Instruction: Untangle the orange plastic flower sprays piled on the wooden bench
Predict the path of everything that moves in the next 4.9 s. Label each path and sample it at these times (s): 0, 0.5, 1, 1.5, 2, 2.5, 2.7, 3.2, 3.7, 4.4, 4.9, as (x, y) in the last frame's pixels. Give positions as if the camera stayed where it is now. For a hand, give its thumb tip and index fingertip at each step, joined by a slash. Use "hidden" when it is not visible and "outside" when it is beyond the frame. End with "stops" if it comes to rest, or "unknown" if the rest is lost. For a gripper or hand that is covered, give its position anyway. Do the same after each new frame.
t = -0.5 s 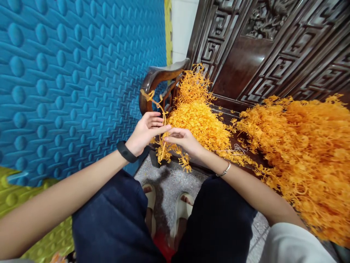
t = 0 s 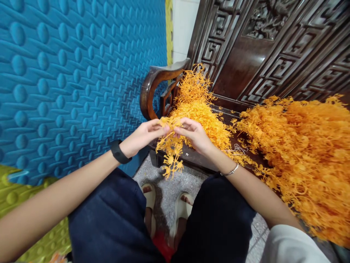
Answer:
orange plastic flower spray: (170, 143) (189, 141) (163, 164) (146, 164) (154, 166) (154, 189) (155, 187) (152, 182) (159, 181) (148, 181) (149, 180)
left hand: (172, 127)/(171, 128) (146, 103)/(168, 134) (160, 128)/(160, 132) (170, 128)/(161, 139) (176, 126)/(166, 137) (188, 155)/(176, 170) (183, 156)/(172, 167) (177, 156)/(165, 166) (184, 157)/(171, 166) (169, 156)/(158, 166) (172, 155)/(161, 165)
right hand: (174, 129)/(176, 127) (191, 141)/(183, 144) (176, 159)/(165, 168) (174, 125)/(176, 125) (180, 113)/(184, 115) (213, 106)/(217, 106) (203, 117)/(205, 117) (195, 117)/(196, 112) (185, 125)/(188, 116) (186, 129)/(188, 122) (187, 124)/(190, 117)

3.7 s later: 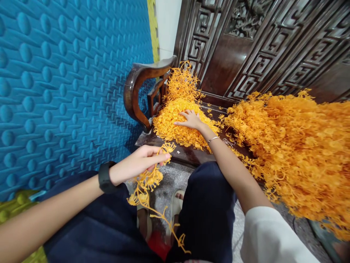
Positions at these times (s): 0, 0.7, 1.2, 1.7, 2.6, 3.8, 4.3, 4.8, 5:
orange plastic flower spray: (148, 183) (136, 184) (138, 182) (143, 158) (142, 156) stops
left hand: (172, 156)/(160, 166) (158, 156)/(147, 167) (160, 154)/(151, 166) (145, 138)/(150, 143) (155, 133)/(154, 142) (150, 127)/(145, 139) (152, 128)/(147, 139) stops
right hand: (175, 124)/(178, 114) (176, 127)/(178, 120) (177, 123)/(179, 115) (188, 108)/(186, 111) (154, 134)/(154, 127) (158, 128)/(154, 122) (156, 132)/(160, 126) (158, 124)/(157, 126) (157, 124)/(158, 126)

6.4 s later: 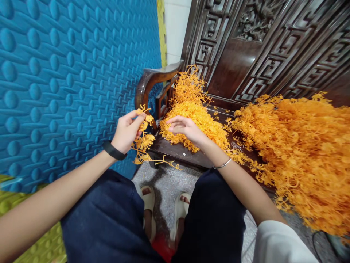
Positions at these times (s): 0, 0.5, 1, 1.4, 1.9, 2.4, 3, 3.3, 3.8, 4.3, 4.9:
orange plastic flower spray: (144, 145) (149, 149) (157, 148) (161, 152) (164, 141) (165, 149) (161, 150) (161, 152) (160, 152) (166, 147) (173, 160)
left hand: (146, 115)/(147, 119) (162, 123)/(163, 123) (162, 120)/(162, 123) (168, 123)/(167, 128) (165, 110)/(165, 116) (178, 119)/(177, 123) (176, 126)/(176, 130) (178, 130)/(175, 134) (175, 128)/(173, 134) (174, 123)/(173, 124) (180, 130)/(182, 134)
right hand: (170, 129)/(167, 124) (179, 115)/(178, 116) (158, 126)/(163, 135) (165, 130)/(173, 140) (163, 139)/(173, 149) (194, 109)/(196, 116) (191, 113)/(189, 111) (176, 120)/(176, 123) (174, 121)/(173, 121) (172, 110)/(171, 111) (195, 100)/(192, 96)

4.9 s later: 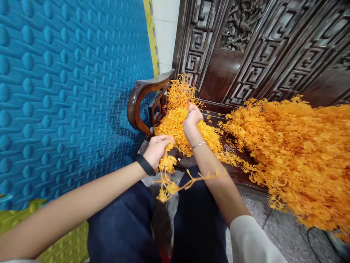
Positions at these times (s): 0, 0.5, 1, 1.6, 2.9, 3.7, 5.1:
orange plastic flower spray: (167, 167) (163, 159) (161, 157) (154, 158) (139, 159) (152, 157) (158, 158)
left hand: (173, 137)/(174, 140) (166, 130)/(168, 137) (158, 129)/(161, 134) (161, 133)/(157, 137) (145, 132)/(145, 138) (153, 130)/(154, 133) (167, 143)/(163, 140)
right hand: (187, 107)/(183, 103) (187, 115)/(188, 113) (156, 129)/(161, 133) (165, 130)/(167, 130) (191, 113)/(194, 110) (159, 146)/(158, 136) (161, 140)/(168, 140)

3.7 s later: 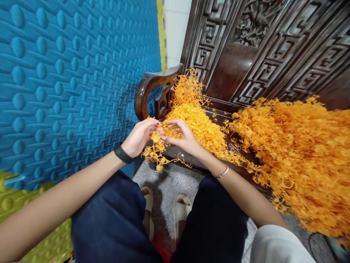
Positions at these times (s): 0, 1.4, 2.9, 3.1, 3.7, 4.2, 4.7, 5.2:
orange plastic flower spray: (157, 150) (163, 151) (164, 150) (165, 154) (168, 144) (167, 141) (176, 149) (167, 150)
left hand: (159, 123)/(160, 125) (172, 137)/(168, 133) (171, 123)/(175, 132) (161, 118)/(174, 131) (159, 115)/(175, 124) (160, 114)/(172, 123) (165, 133)/(173, 121) (170, 129)/(170, 132)
right hand: (164, 140)/(164, 129) (167, 133)/(174, 134) (199, 111)/(202, 111) (202, 109)/(200, 114) (193, 109)/(191, 114) (175, 139)/(169, 138) (190, 131)/(192, 129) (180, 128)/(183, 126)

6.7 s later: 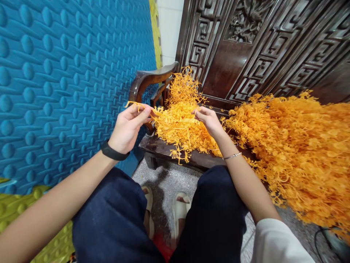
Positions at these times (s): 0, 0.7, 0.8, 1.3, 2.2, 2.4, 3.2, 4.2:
orange plastic flower spray: (178, 128) (157, 156) (159, 155) (152, 167) (149, 152) (151, 161) (146, 157) (153, 155)
left hand: (153, 107)/(150, 110) (162, 135)/(156, 139) (162, 138)/(157, 142) (158, 141)/(154, 147) (163, 143)/(159, 136) (164, 139)/(160, 146) (165, 130)/(161, 140) (162, 131)/(158, 139)
right hand: (193, 112)/(194, 115) (165, 134)/(162, 139) (159, 142)/(161, 141) (199, 107)/(201, 106) (154, 148)/(156, 141) (155, 144)/(158, 137) (181, 110)/(181, 112) (153, 146)/(159, 145)

